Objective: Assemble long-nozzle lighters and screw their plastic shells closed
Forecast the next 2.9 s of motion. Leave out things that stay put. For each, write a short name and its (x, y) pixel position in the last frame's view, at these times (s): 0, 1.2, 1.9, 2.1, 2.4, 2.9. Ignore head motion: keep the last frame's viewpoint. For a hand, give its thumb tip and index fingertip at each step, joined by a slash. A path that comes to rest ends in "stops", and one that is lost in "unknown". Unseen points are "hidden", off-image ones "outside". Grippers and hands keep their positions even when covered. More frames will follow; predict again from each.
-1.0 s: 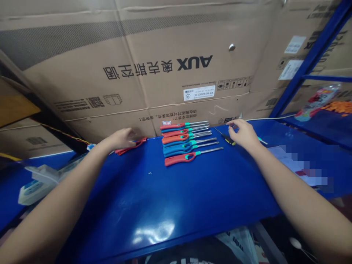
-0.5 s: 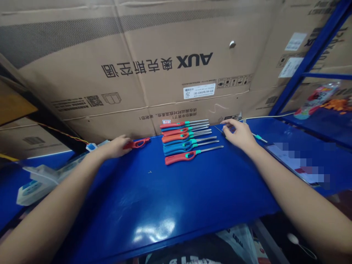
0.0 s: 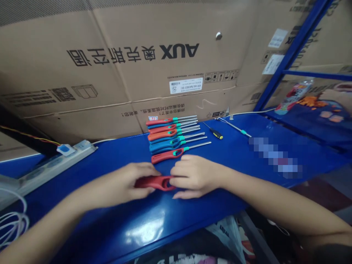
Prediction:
red lighter shell half: (155, 183) (187, 182) (184, 182) stops
red lighter shell half: (155, 180) (179, 167) stops
metal nozzle with green collar: (235, 128) (235, 128) (231, 125) (231, 121) (211, 119) (189, 168)
right hand: (176, 195)/(174, 182) (194, 174)/(202, 171) (231, 128)/(232, 126) (229, 125)/(230, 124) (210, 124)/(216, 124) (199, 170)/(199, 168)

